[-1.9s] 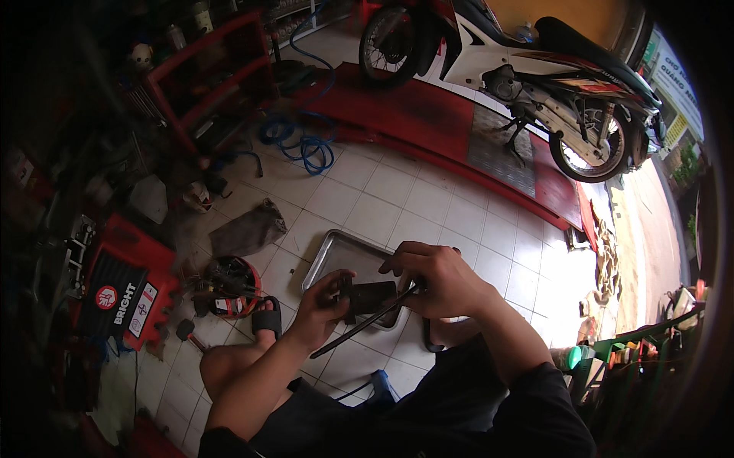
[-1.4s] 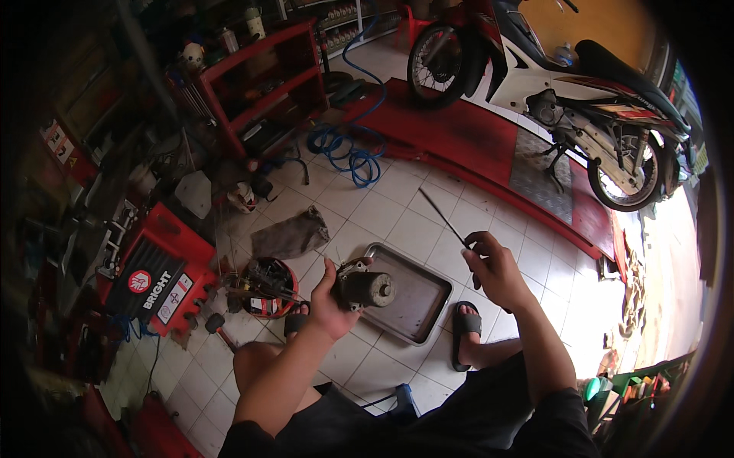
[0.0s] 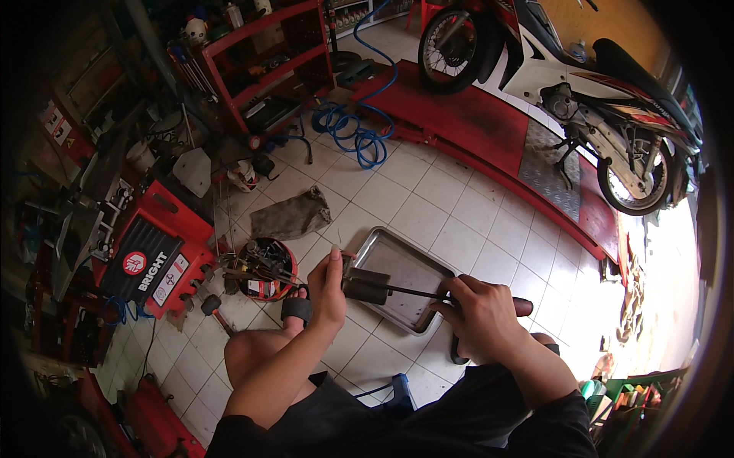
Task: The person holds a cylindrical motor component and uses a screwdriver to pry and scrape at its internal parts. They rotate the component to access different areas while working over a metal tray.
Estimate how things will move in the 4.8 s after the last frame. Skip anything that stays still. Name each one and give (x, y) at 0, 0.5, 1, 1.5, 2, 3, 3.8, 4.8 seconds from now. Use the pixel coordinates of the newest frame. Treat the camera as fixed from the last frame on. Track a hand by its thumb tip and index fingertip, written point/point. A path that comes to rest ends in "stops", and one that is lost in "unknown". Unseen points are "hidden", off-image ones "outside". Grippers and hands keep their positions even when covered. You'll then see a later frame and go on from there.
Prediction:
cylindrical metal starter motor: (364, 285) (366, 287) (373, 286) (376, 288) (374, 287) (378, 290) (382, 291) (399, 310)
long screwdriver with dark red handle: (442, 298) (439, 296) (434, 297) (435, 300) (433, 302) (435, 306) (441, 301) (452, 322)
left hand: (332, 251)/(353, 261) (340, 251)/(354, 260) (348, 251)/(360, 257) (354, 254)/(363, 261) (347, 251)/(363, 260) (354, 255)/(366, 262) (360, 255)/(369, 260) (391, 270)/(391, 279)
right hand: (439, 305)/(449, 294) (438, 303)/(448, 292) (428, 304)/(439, 297) (426, 306)/(430, 295) (419, 306)/(418, 287) (420, 303)/(416, 284) (421, 305)/(416, 282) (428, 316)/(430, 302)

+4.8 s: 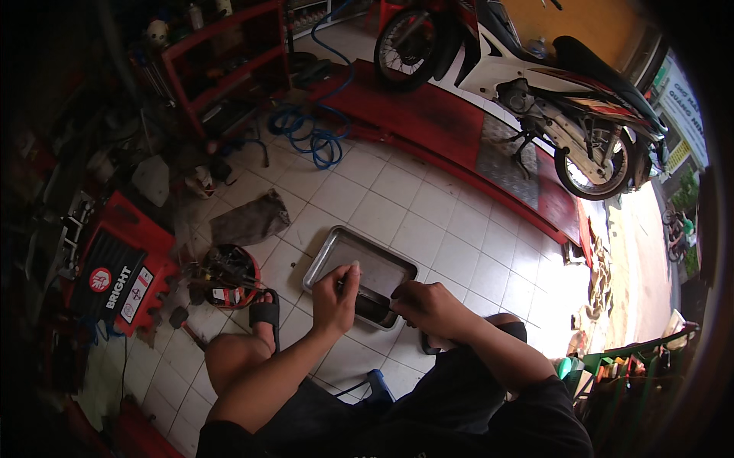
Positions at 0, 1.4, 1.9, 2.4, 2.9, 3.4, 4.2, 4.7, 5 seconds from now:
cylindrical metal starter motor: (368, 306) (338, 281) (344, 281) (346, 287) (348, 297) (373, 307) (359, 308) (324, 285) (264, 262)
long screwdriver with dark red handle: (422, 313) (399, 284) (407, 285) (405, 292) (403, 318) (420, 328) (443, 328) (432, 314) (472, 264)
left hand: (357, 267)/(358, 275) (313, 248)/(324, 256) (318, 249)/(328, 256) (320, 252)/(331, 260) (324, 269)/(336, 265) (355, 279)/(360, 275) (332, 277)/(346, 275) (291, 251)/(307, 254) (234, 243)/(262, 244)
right hand: (398, 309)/(398, 296) (381, 290)/(378, 273) (381, 286)/(380, 273) (379, 292)/(379, 285) (377, 315)/(378, 295) (402, 317)/(404, 304) (470, 340)/(465, 316) (472, 331)/(466, 309) (447, 286)/(444, 279)

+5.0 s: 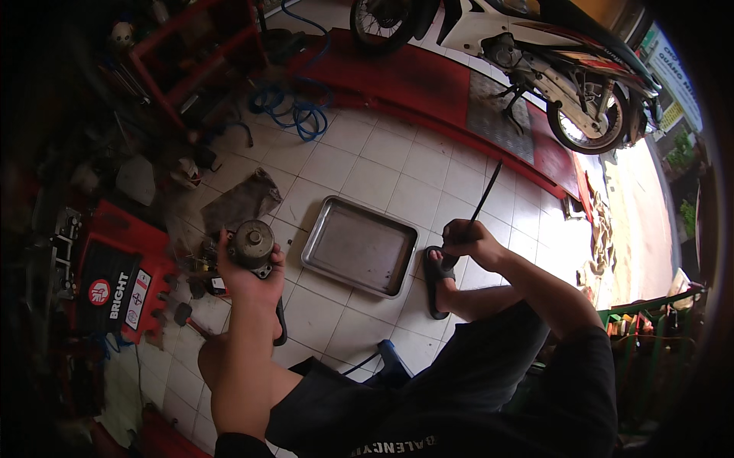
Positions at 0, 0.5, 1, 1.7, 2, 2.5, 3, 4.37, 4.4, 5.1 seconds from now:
cylindrical metal starter motor: (252, 245) (264, 252) (235, 264) (280, 256) (321, 251) (335, 268) (346, 270) (347, 279) stops
long screwdriver with dark red handle: (471, 222) (383, 262) (378, 271) (377, 233) (409, 177) (417, 217) (406, 223) (373, 226) (373, 226) (370, 239)
left hand: (218, 231)/(247, 227) (224, 231)/(261, 225) (212, 235)/(245, 219) (236, 221)/(276, 217) (271, 211)/(315, 211) (304, 220)/(342, 229) (316, 222)/(348, 229) (338, 231)/(366, 253) stops
right hand: (447, 247)/(443, 240) (390, 279)/(395, 278) (388, 275)/(389, 276) (372, 250)/(375, 248) (371, 208)/(370, 202) (367, 257)/(362, 242) (369, 261)/(363, 245) (383, 275)/(370, 258) stops

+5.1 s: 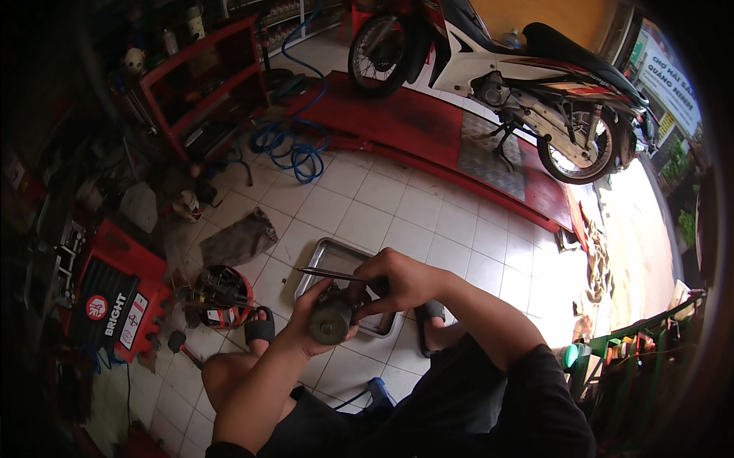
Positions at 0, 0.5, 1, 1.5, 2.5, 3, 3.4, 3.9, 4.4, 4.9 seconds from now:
cylindrical metal starter motor: (331, 316) (332, 320) (334, 322) (329, 306) (299, 296) (301, 294) (306, 294) (307, 296) stops
long screwdriver with dark red handle: (353, 278) (354, 286) (345, 287) (387, 225) (379, 282) (390, 280) (387, 282) (385, 280) (382, 280) (387, 285)
left hand: (327, 274)/(355, 290) (324, 275)/(352, 292) (323, 274)/(354, 293) (297, 260)/(330, 272) (264, 265)/(286, 266) (263, 265)/(287, 264) (270, 268)/(291, 267) (282, 271)/(293, 265) (283, 269)/(293, 264) (288, 270)/(298, 265)
right hand: (365, 312)/(357, 299) (368, 314)/(358, 302) (369, 317)/(358, 302) (388, 258)/(378, 256) (382, 289)/(386, 281) (387, 287)/(391, 280) (385, 291)/(388, 279) (381, 286)/(386, 275) (377, 290)/(373, 265) (377, 289)/(368, 266)

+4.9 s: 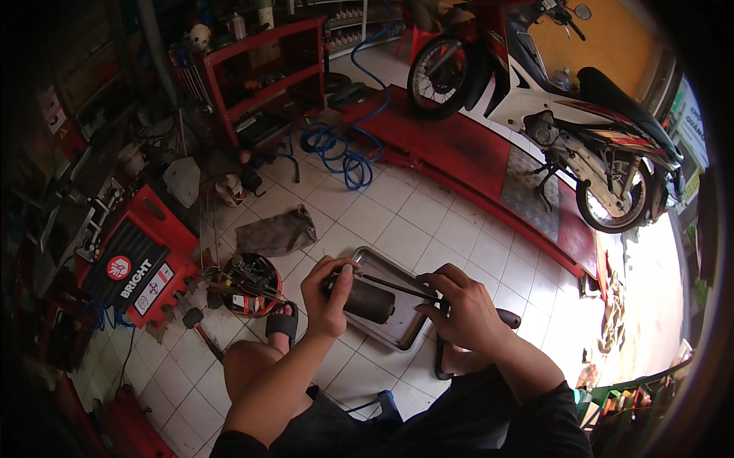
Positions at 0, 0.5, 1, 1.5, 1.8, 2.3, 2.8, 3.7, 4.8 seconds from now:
cylindrical metal starter motor: (366, 300) (368, 301) (370, 304) (374, 305) (374, 306) (374, 308) (375, 309) (383, 313) (384, 313)
long screwdriver with dark red handle: (436, 300) (437, 301) (438, 303) (440, 306) (439, 304) (438, 307) (442, 307) (431, 323) (448, 315)
left hand: (349, 271)/(356, 268) (351, 272)/(358, 269) (354, 274)/(360, 272) (359, 276)/(365, 274) (359, 276)/(364, 275) (361, 279)/(366, 276) (361, 279)/(368, 278) (376, 283)/(380, 281) (372, 280)/(379, 285)
right hand: (426, 302)/(422, 279) (425, 302)/(422, 279) (423, 304)/(421, 280) (421, 305)/(420, 280) (420, 308)/(416, 284) (420, 311)/(414, 284) (416, 303)/(410, 281) (416, 312)/(404, 299) (439, 317)/(428, 296)

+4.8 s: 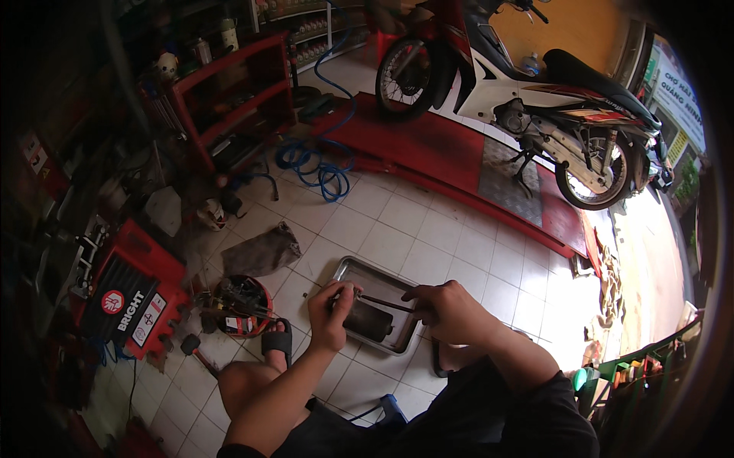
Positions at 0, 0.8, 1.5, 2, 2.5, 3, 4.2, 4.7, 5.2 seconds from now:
cylindrical metal starter motor: (365, 319) (359, 316) (361, 318) (363, 319) (367, 323) (373, 323) (332, 314) (352, 325) (368, 334)
long screwdriver with dark red handle: (429, 315) (423, 300) (416, 311) (418, 311) (421, 312) (415, 314) hidden (406, 326) (420, 337)
left hand: (348, 289)/(357, 293) (338, 287)/(348, 290) (344, 290)/(352, 290) (345, 290)/(355, 289) (352, 295)/(356, 293) (359, 295)/(362, 295) (306, 297)/(319, 288) (336, 310)/(342, 291) (363, 314)/(364, 305)
right hand: (420, 318)/(407, 298) (399, 302)/(395, 283) (393, 302)/(389, 286) (396, 305)/(389, 285) (400, 302)/(388, 292) (399, 307)/(386, 299) (399, 318)/(389, 312) (404, 327)/(398, 333) (408, 334)/(408, 342)

